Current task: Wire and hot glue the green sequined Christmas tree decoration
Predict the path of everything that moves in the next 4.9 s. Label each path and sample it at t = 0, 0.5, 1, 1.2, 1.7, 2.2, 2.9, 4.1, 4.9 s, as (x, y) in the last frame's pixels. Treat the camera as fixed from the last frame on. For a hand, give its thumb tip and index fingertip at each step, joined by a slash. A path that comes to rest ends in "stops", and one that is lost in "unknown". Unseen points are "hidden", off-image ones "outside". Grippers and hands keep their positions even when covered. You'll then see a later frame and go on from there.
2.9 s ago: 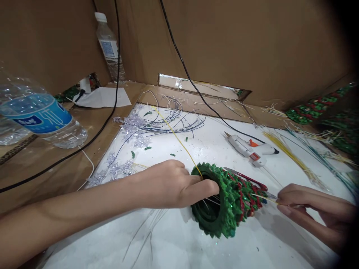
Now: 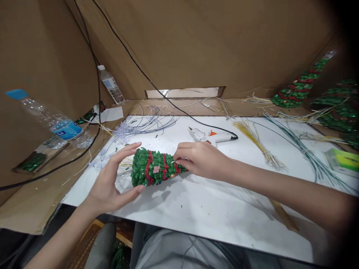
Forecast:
white and orange hot glue gun: (206, 136) (206, 136) (206, 136) (206, 136) (206, 136) (206, 136) (206, 139) (216, 154) (218, 155)
left hand: (141, 180)/(138, 151) (151, 182)/(146, 151) (150, 183)/(147, 151) (151, 183)/(148, 152) (143, 173)/(147, 156) (139, 152)/(147, 145) (133, 165)/(152, 149) (138, 164)/(152, 154) (136, 165)/(151, 153)
right hand: (179, 159)/(177, 164) (178, 162)/(180, 168) (176, 163)/(176, 166) (175, 162)/(176, 165) (236, 150)/(234, 149) (253, 155)/(241, 148) (220, 139)/(210, 135) (211, 163)/(217, 159) (218, 162)/(219, 160)

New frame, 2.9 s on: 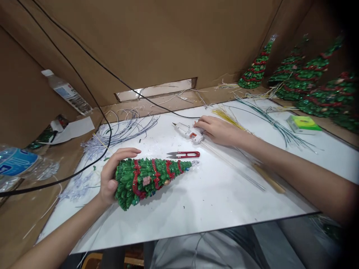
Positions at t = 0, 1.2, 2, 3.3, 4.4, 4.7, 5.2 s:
white and orange hot glue gun: (191, 132) (204, 146) (205, 146) (205, 146) (203, 146) (199, 144) (198, 145)
right hand: (204, 130)/(194, 128) (203, 156)/(207, 150) (208, 153)/(209, 150) (209, 154)/(209, 150) (206, 154)/(209, 149) (204, 157)/(222, 154) (205, 156)/(218, 154)

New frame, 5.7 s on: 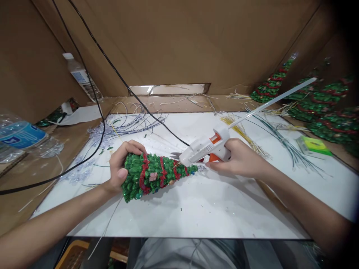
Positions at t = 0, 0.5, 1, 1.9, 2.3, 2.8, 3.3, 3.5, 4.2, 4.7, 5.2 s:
white and orange hot glue gun: (208, 146) (220, 128) (213, 134) (209, 136) stops
awl with wooden handle: (272, 195) (272, 195) (272, 195) (272, 195) (266, 191) (231, 217) (196, 193) (194, 193) (193, 186) (199, 181) (201, 178)
left hand: (128, 173)/(141, 157) (129, 173)/(142, 158) (129, 169)/(142, 156) (132, 169)/(141, 158) (133, 170)/(140, 160) (132, 172)/(141, 159) (131, 172)/(143, 159) (133, 171)/(143, 159) (135, 174)/(144, 159) stops
right hand: (210, 161)/(222, 159) (215, 144)/(223, 146) (221, 134)/(219, 131) (230, 140)/(225, 135) (253, 173)/(264, 181) (228, 190)/(224, 193) (194, 185)/(194, 197) (194, 183)/(197, 200) (195, 178)/(198, 196) (195, 177)/(195, 188) (198, 175)/(203, 191)

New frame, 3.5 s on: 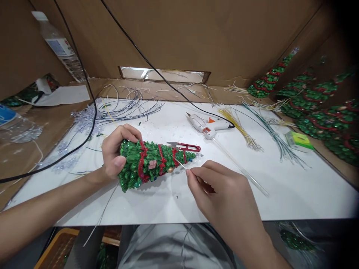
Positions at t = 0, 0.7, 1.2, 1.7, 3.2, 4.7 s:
awl with wooden handle: (199, 180) (198, 174) (202, 169) (205, 165) (212, 163) (210, 166)
right hand: (192, 172)/(194, 188) (193, 167)/(195, 184) (192, 166)/(191, 177) (195, 164)/(200, 179) (198, 162)/(202, 176) (201, 166)/(208, 180)

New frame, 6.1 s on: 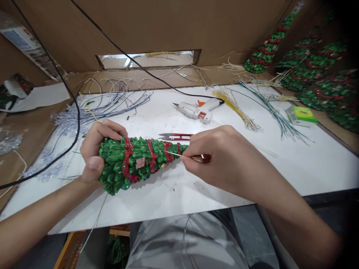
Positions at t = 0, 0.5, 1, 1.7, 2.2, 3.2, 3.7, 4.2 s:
green sequined Christmas tree with red garland: (139, 160) (139, 161) (138, 160) (139, 152) (136, 151) (136, 148) stops
white and orange hot glue gun: (197, 110) (197, 110) (197, 110) (197, 110) (197, 110) (197, 110) (195, 110) (226, 66)
awl with wooden handle: (196, 158) (197, 160) (196, 163) (191, 169) (191, 170) (220, 158) stops
red thread snips: (178, 137) (178, 137) (178, 137) (184, 132) (188, 129) stops
left hand: (105, 162)/(119, 143) (106, 162)/(122, 142) (118, 185)/(125, 136) (116, 174)/(126, 154) (123, 171)/(122, 146) (125, 166)/(123, 138) (125, 164)/(122, 134) (125, 165)/(122, 133)
right hand: (195, 158)/(206, 172) (196, 159)/(211, 169) (191, 160)/(207, 171) (184, 163)/(194, 179) (182, 166)/(190, 183) (222, 118)/(212, 114) (210, 108)/(199, 104) (224, 84)/(216, 80)

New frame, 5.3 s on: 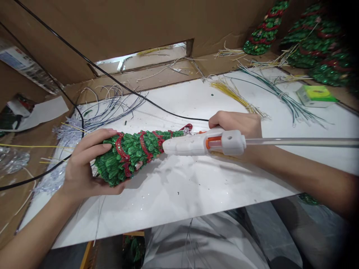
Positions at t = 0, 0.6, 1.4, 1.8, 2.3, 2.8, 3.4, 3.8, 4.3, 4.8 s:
white and orange hot glue gun: (206, 143) (206, 144) (206, 144) (205, 138) (205, 135) (203, 131) (199, 133) (209, 117) (204, 108) (203, 109)
left hand: (128, 174)/(116, 147) (129, 174)/(115, 143) (130, 178)/(114, 142) (131, 179)/(116, 145) (130, 176)/(113, 145) (129, 174)/(112, 146) (128, 172)/(110, 147) (125, 169)/(106, 141) (123, 166)/(105, 136) (120, 168)/(103, 136)
right hand: (207, 134)/(210, 134) (205, 138)/(210, 137) (206, 137)/(211, 136) (203, 136)/(210, 134) (203, 137)/(209, 131) (202, 136)/(209, 131) (203, 137)/(209, 133) (205, 124)/(214, 120) (223, 108)/(216, 103) (222, 108)/(215, 103)

